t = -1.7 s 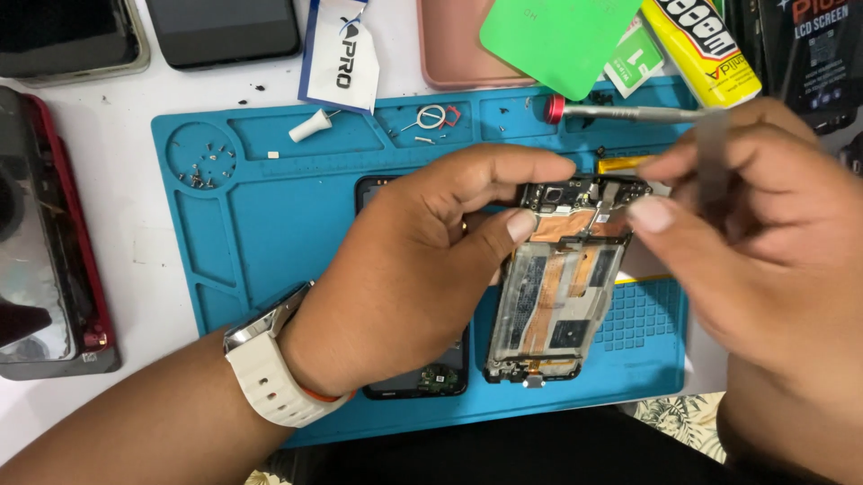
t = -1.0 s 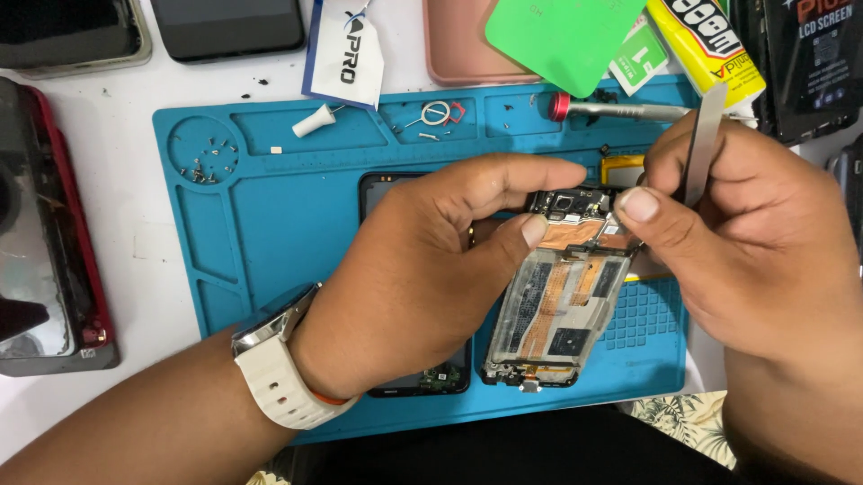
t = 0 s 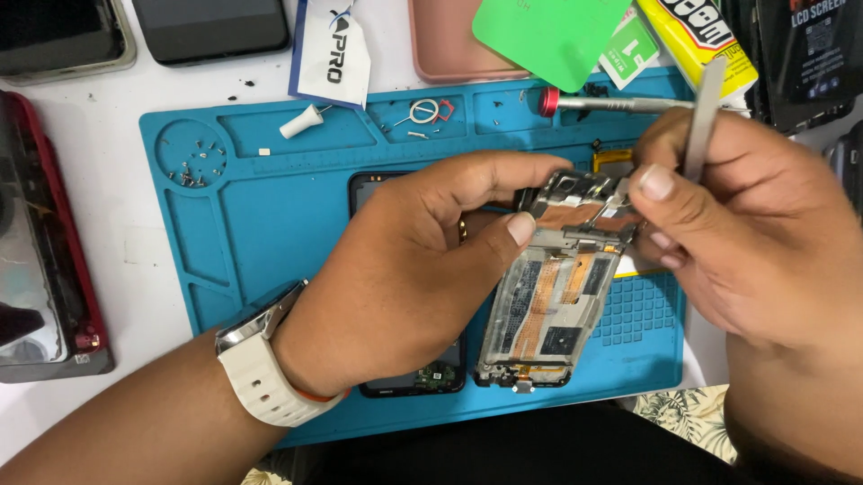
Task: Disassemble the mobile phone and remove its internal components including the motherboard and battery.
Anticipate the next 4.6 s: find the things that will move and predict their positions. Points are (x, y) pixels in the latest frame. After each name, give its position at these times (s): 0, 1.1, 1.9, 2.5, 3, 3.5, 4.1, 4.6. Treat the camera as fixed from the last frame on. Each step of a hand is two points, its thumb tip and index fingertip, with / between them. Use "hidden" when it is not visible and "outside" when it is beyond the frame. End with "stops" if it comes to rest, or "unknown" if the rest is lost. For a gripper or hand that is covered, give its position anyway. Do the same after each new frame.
metal tweezers: (701, 128) (718, 148) (706, 151) (699, 153) (694, 163) (749, 113) (782, 137) (755, 146)
motherboard with copper shielding: (584, 205) (573, 211) (568, 215) (569, 214) (563, 217) (577, 218) (572, 210) (568, 210)
left hand: (534, 222)/(569, 171) (526, 222)/(560, 162) (520, 218)/(557, 162) (521, 235)/(556, 152) (517, 234)/(555, 156) (535, 223)/(557, 166) (533, 215)/(553, 161) (525, 218)/(549, 160)
right hand: (638, 182)/(644, 190) (621, 193)/(637, 185) (614, 200)/(628, 193) (605, 197)/(633, 178) (593, 195)/(630, 179) (726, 150)/(699, 150) (799, 129)/(761, 120) (762, 142)/(732, 132)

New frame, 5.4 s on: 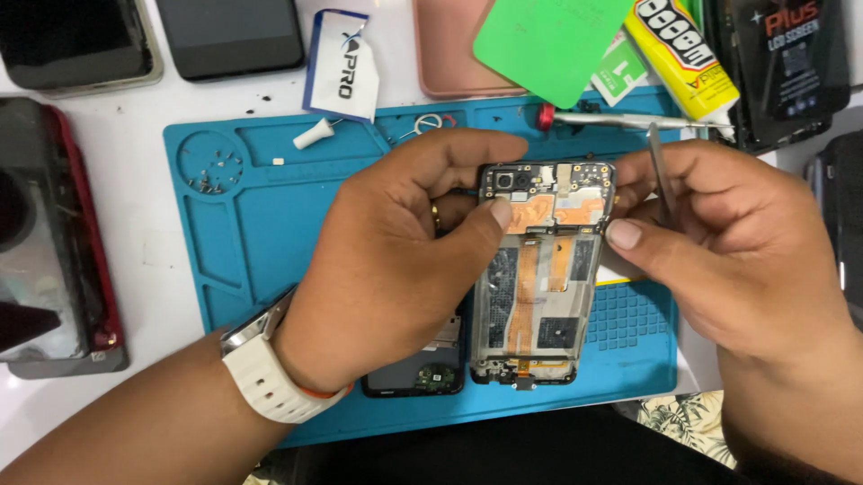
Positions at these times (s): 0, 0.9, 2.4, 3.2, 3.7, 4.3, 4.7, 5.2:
opened phone chassis: (539, 275) (540, 267) (541, 283) (535, 281) (536, 289) (540, 329) stops
metal tweezers: (662, 182) (664, 176) (649, 185) (656, 192) (645, 197) (627, 231) (626, 230) (623, 236)
motherboard with copper shielding: (549, 198) (547, 197) (544, 217) (541, 211) (532, 223) (517, 264) stops
left hand: (509, 203)/(526, 152) (506, 206)/(525, 149) (502, 228)/(530, 169) (499, 223)/(524, 157) (497, 234)/(525, 182) (526, 272)/(553, 234) (529, 278)/(554, 246) (527, 278)/(549, 262)
right hand: (611, 236)/(614, 178) (619, 224)/(624, 179) (611, 229)/(620, 196) (611, 226)/(614, 187) (598, 231)/(606, 195) (576, 269)/(584, 239) (575, 271)/(583, 244) (572, 274)/(581, 251)

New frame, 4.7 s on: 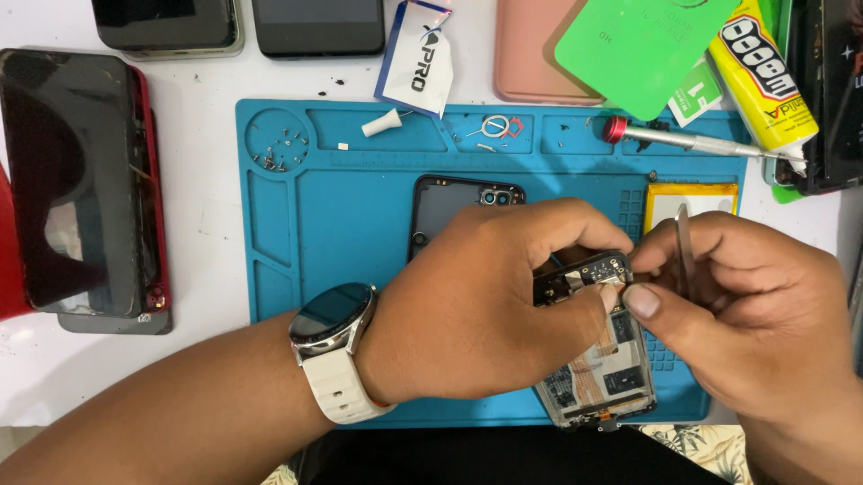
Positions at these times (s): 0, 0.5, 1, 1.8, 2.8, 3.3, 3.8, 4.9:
opened phone chassis: (591, 344) (592, 344) (591, 344) (598, 345) (610, 333) (603, 329) (595, 333) (594, 333)
metal tweezers: (685, 253) (680, 259) (679, 266) (690, 281) (687, 291) (676, 262) (672, 264) (665, 262)
motherboard with copper shielding: (585, 280) (583, 281) (582, 280) (587, 279) (592, 277) (575, 252) (567, 251) (566, 254)
left hand: (600, 291)/(624, 262) (596, 291)/(617, 277) (591, 289)/(618, 273) (595, 286)/(621, 270) (581, 291)/(605, 277) (592, 255)/(618, 239) (590, 259)/(610, 229) (584, 274)/(611, 249)
right hand: (626, 288)/(636, 262) (621, 291)/(633, 269) (621, 291)/(633, 276) (630, 300)/(638, 277) (616, 308)/(631, 295) (637, 301)/(627, 266) (623, 308)/(622, 270) (617, 308)/(617, 269)

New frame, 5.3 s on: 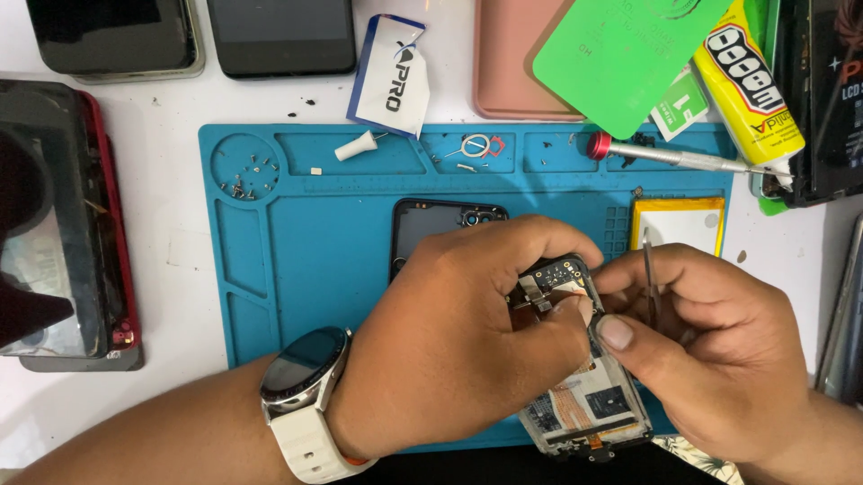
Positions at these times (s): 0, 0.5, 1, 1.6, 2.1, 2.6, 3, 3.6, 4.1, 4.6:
opened phone chassis: (580, 364) (577, 362) (577, 361) (576, 371) (575, 343) (585, 331) (581, 336) (581, 335) (581, 314) (587, 310)
metal tweezers: (650, 280) (647, 287) (653, 282) (637, 273) (689, 249) (724, 250) (667, 302) (667, 290) (640, 313) (635, 318)
motherboard with copper shielding: (550, 290) (548, 294) (550, 295) (547, 290) (575, 269) (593, 252) (585, 256) (582, 253) (578, 246) (584, 263)
left hand: (568, 311)/(601, 281) (568, 317)/(594, 295) (568, 315)/(601, 290) (579, 305)/(600, 262) (589, 278)/(597, 215) (565, 299)/(620, 194) (562, 310)/(616, 208) (559, 308)/(618, 209) (565, 299)/(613, 196) (573, 305)/(628, 211)
right hand: (604, 328)/(602, 288) (602, 331)/(599, 293) (604, 330)/(604, 288) (614, 312)/(601, 283) (642, 281)/(641, 260) (666, 278)/(676, 251) (612, 292)/(626, 273) (627, 278)/(633, 268) (614, 286)/(620, 255) (613, 298)/(611, 266)

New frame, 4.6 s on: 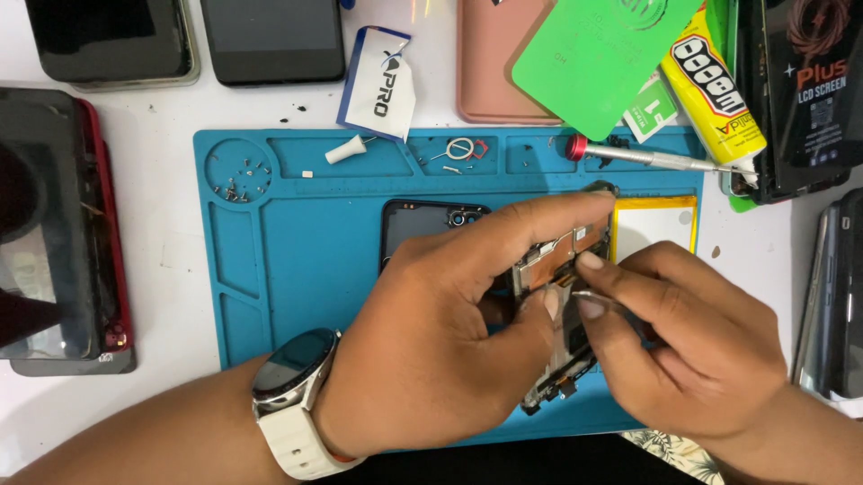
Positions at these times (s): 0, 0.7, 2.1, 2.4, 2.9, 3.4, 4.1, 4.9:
opened phone chassis: (566, 299) (560, 295) (568, 329) (567, 329) (574, 296) (579, 288) (576, 308) (532, 339)
metal tweezers: (614, 307) (617, 307) (623, 330) (623, 329) (578, 362) (597, 343) (596, 376) (573, 391)
motherboard with copper shielding: (561, 252) (557, 242) (573, 256) (573, 253) (575, 238) (572, 234) (584, 248) (560, 265)
left hand: (552, 293)/(599, 202) (526, 291)/(590, 192) (544, 300)/(601, 209) (547, 288)/(598, 203) (551, 261)/(590, 182) (552, 267)/(586, 176) (592, 283)/(628, 275) (551, 240)/(630, 255)
right hand: (592, 289)/(589, 258) (593, 284)/(587, 249) (600, 315)/(594, 290) (600, 313)/(593, 291) (550, 346)/(555, 326) (584, 343)/(586, 319) (579, 377)/(564, 351) (537, 322)/(590, 361)

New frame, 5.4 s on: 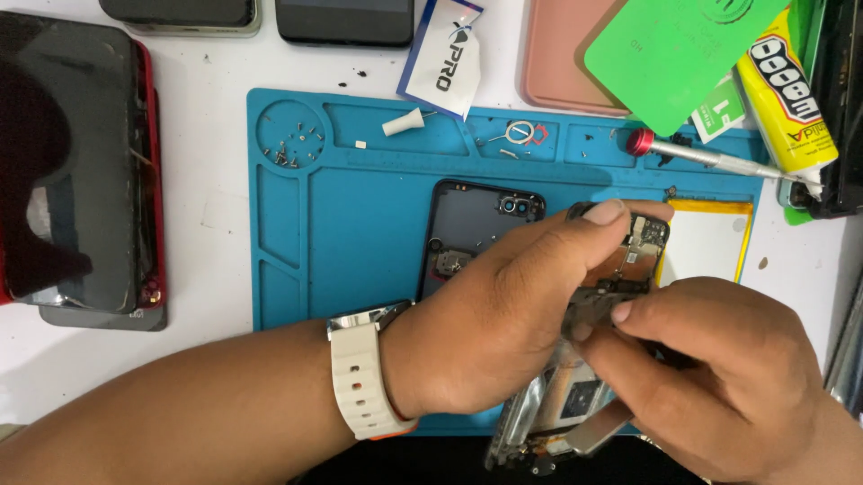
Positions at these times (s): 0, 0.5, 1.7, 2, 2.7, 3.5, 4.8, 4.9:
metal tweezers: (600, 427) (603, 466) outside outside (625, 439) (685, 390) (720, 397) (713, 384)
motherboard with copper shielding: (628, 252) (616, 240) (621, 242) (614, 234) (629, 242) (633, 238) stops
left hand: (616, 238)/(688, 224) (595, 208)/(653, 237) (591, 276)/(602, 181) (595, 210)/(630, 218) (601, 175)/(692, 233) (612, 203)/(698, 200) (609, 197)/(697, 230) (612, 205)/(692, 201)
right hand: (601, 355)/(625, 321) (567, 387)/(557, 335) (595, 417)/(567, 371) (557, 400)/(539, 367) (585, 418)/(547, 343) (618, 312)/(635, 275) (640, 321)/(654, 292) (627, 314)/(650, 285)

